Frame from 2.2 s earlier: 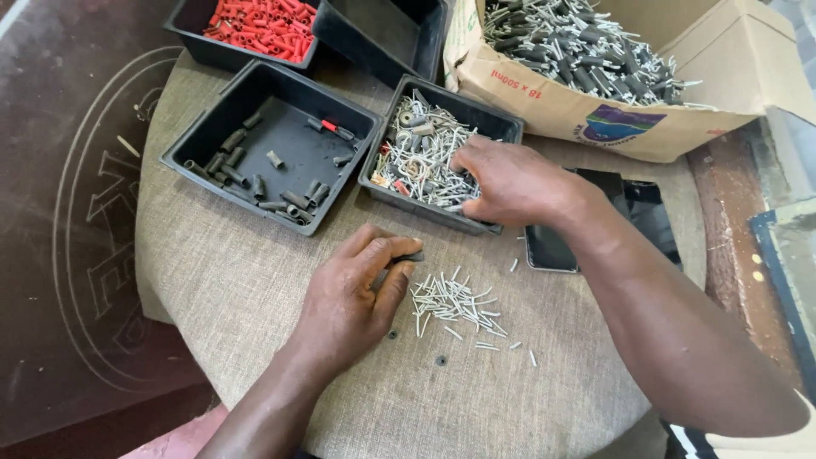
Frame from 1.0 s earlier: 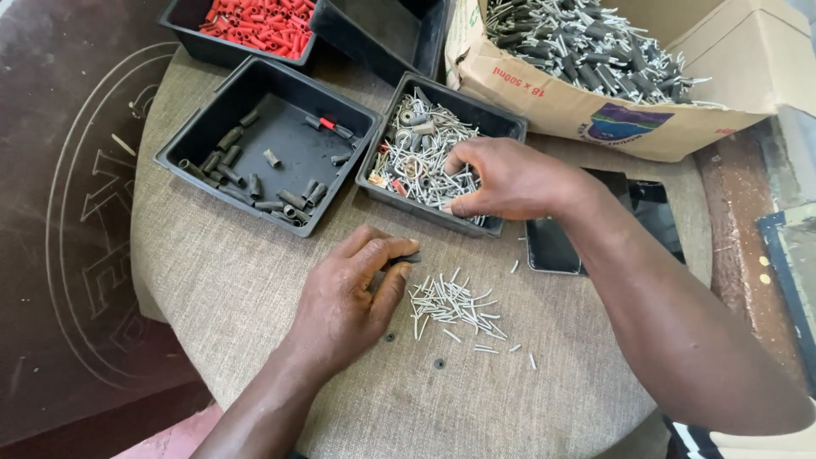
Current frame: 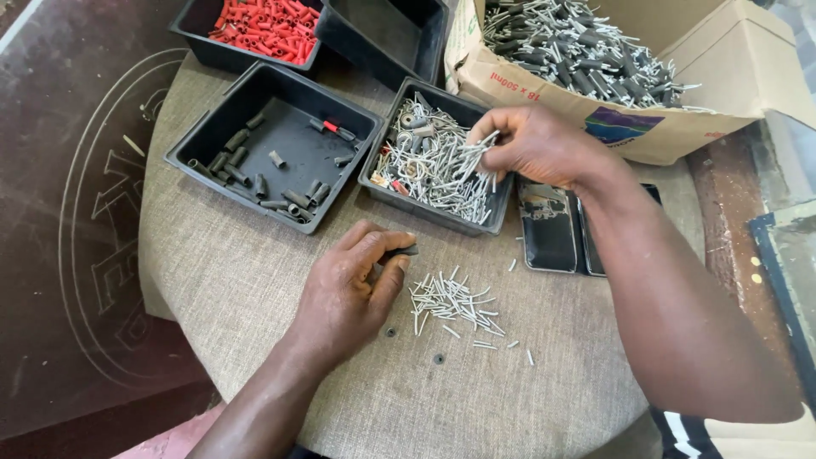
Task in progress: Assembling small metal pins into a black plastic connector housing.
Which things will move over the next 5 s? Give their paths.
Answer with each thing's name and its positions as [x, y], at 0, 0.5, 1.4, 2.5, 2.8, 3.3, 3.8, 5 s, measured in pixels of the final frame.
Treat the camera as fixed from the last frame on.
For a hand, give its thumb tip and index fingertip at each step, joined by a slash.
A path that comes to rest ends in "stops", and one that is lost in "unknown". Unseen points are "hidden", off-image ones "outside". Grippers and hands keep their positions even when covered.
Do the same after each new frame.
black tubular connector housing: [404, 251] [398, 248] [412, 254] [417, 261] [419, 262] [430, 271] [432, 271] [445, 288]
bunch of metal pins: [474, 157] [495, 245] [470, 303] hidden hidden hidden hidden hidden
small metal pin: hidden hidden hidden hidden hidden [517, 337] [526, 328] [461, 289]
left hand: [401, 257]/[411, 241] [395, 253]/[405, 235] [414, 261]/[420, 243] [418, 269]/[426, 249] [421, 268]/[428, 251] [427, 279]/[437, 253] [432, 278]/[441, 256] [438, 295]/[458, 276]
right hand: [486, 172]/[474, 150] [499, 257]/[483, 229] [531, 322]/[525, 300] [538, 319]/[525, 289] [534, 337]/[521, 323] [532, 346]/[532, 341] [539, 341]/[538, 335] [479, 303]/[471, 284]

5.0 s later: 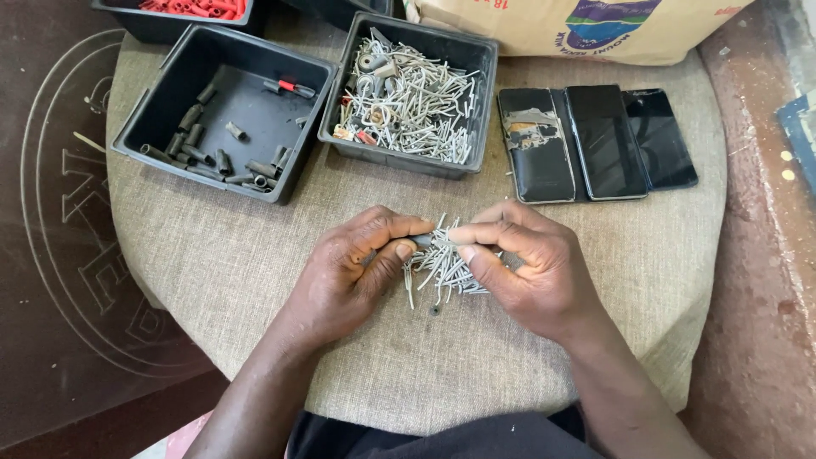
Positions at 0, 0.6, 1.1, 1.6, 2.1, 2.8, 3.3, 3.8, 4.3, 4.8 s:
black tubular connector housing: [420, 240] [416, 236] [423, 239] [408, 231] [417, 240] [416, 239] [424, 245] [428, 256] [428, 241] [408, 229]
small metal pin: hidden hidden hidden hidden hidden [488, 251] [445, 246] [442, 258] [449, 235] [432, 221]
left hand: [411, 247]/[433, 224] [407, 237]/[430, 220] [410, 245]/[420, 225] [388, 235]/[403, 221] [397, 238]/[415, 229] [399, 235]/[413, 229] [408, 244]/[422, 233] [411, 255]/[423, 236] [401, 247]/[429, 223] [384, 234]/[408, 212]
right hand: [462, 250]/[451, 231] [459, 257]/[443, 231] [440, 249]/[438, 222] [536, 231]/[527, 211] [508, 264]/[503, 257] [508, 273]/[504, 262] [473, 258]/[453, 245] [450, 267]/[438, 244] [458, 243]/[447, 221] [475, 223]/[463, 198]

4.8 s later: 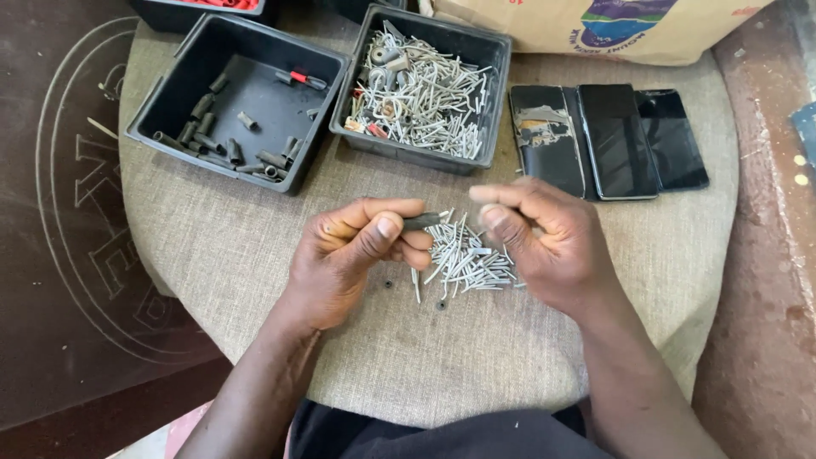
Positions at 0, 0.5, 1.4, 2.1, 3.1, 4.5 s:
black tubular connector housing: [420, 222] [413, 217] [419, 220] [424, 239] [438, 239] [430, 223]
long metal pin: hidden hidden [469, 218] [474, 231] [468, 241] [453, 225]
left hand: [395, 225]/[419, 204] [387, 218]/[415, 201] [400, 226]/[416, 204] [402, 251]/[415, 220] [418, 238]/[431, 216] [415, 233]/[429, 209]
right hand: [487, 217]/[475, 192] [459, 259]/[461, 256] [504, 221]/[506, 224] [505, 232]/[491, 241] [495, 230]/[486, 253] [484, 234]/[481, 221]

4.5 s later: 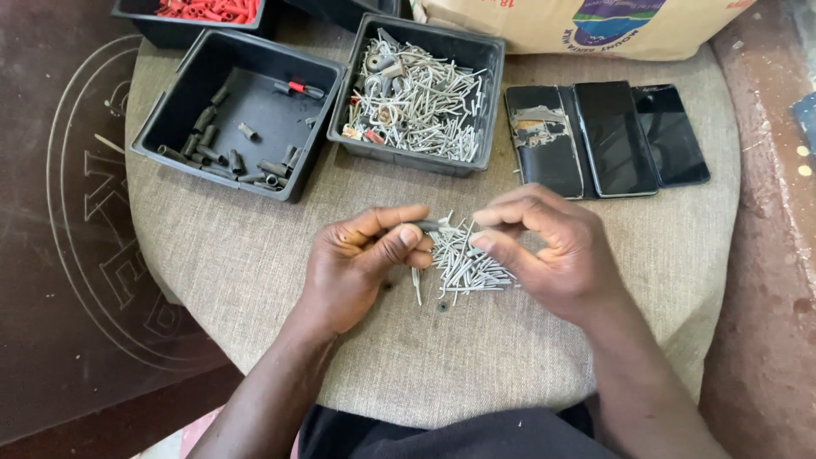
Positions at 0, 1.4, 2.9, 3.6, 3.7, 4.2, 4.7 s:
black tubular connector housing: [426, 227] [411, 224] [423, 233] [428, 234] [429, 234] [431, 241] [430, 243]
long metal pin: [449, 228] [429, 225] hidden hidden hidden hidden hidden
left hand: [411, 237]/[424, 213] [396, 221]/[415, 209] [405, 226]/[424, 215] [410, 233]/[429, 222] [411, 233]/[430, 222] [417, 240]/[434, 230] [423, 246]/[436, 230]
right hand: [479, 236]/[476, 224] [454, 300]/[446, 292] [461, 244]/[462, 236] [455, 245]/[456, 230] [454, 245]/[457, 228] [458, 245]/[457, 228] [453, 247]/[449, 238]

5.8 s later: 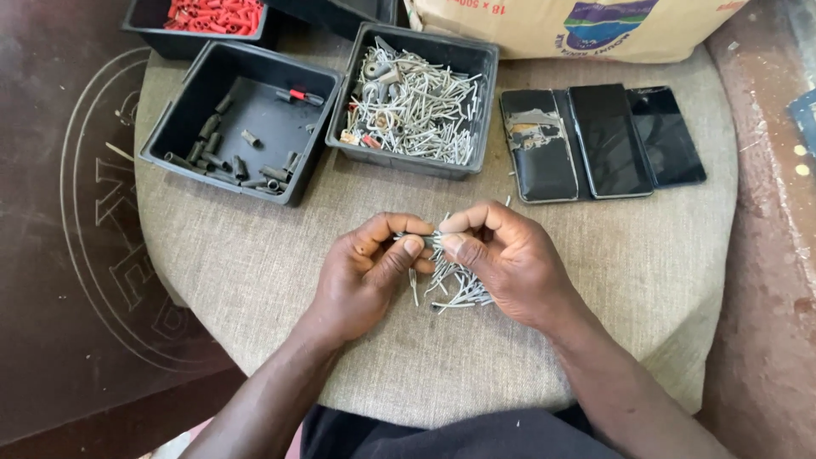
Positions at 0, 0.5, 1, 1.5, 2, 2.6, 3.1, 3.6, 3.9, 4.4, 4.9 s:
slightly bent metal pin: hidden hidden hidden hidden hidden hidden [455, 306] [455, 306] [455, 306] [465, 305] [470, 323]
left hand: [418, 243]/[431, 232] [420, 246]/[433, 234] [413, 244]/[426, 218] [418, 252]/[428, 229] [421, 255]/[431, 235] [394, 232]/[402, 203] [371, 221]/[379, 198] [368, 231]/[375, 204] [422, 284]/[420, 261] [447, 305]/[436, 311] [469, 323]/[463, 319]
right hand: [448, 242]/[442, 230] [446, 245]/[439, 241] [450, 240]/[439, 228] [450, 246]/[437, 246] [435, 254]/[435, 224] outside [518, 201]/[510, 181] [484, 305]/[475, 275] [493, 282]/[488, 255] [485, 322]/[475, 281] [472, 330]/[473, 311]

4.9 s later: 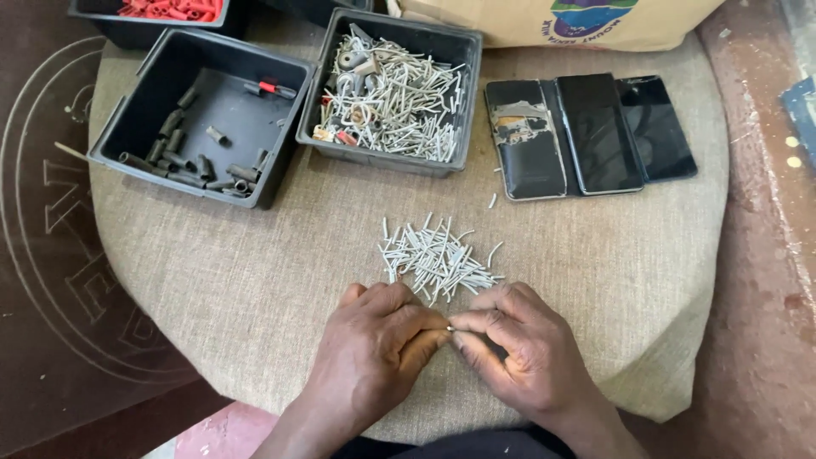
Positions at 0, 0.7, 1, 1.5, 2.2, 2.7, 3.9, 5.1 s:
slightly bent metal pin: [450, 329] [450, 287] [448, 295] [452, 299] [453, 294] [457, 290] [469, 297] [459, 292]
left hand: [449, 330]/[443, 325] [427, 282]/[431, 277] [440, 301]/[442, 298] [405, 276]/[414, 262] [208, 134]/[218, 135] [430, 303]/[434, 288] [444, 311]/[446, 287] [435, 302]/[439, 279]
right hand: [453, 335]/[453, 317] [462, 299]/[462, 275] [453, 310]/[453, 280] [459, 306]/[457, 286] [457, 304]/[459, 282] [470, 306]/[468, 280] [458, 311]/[456, 294] [452, 313]/[452, 271]

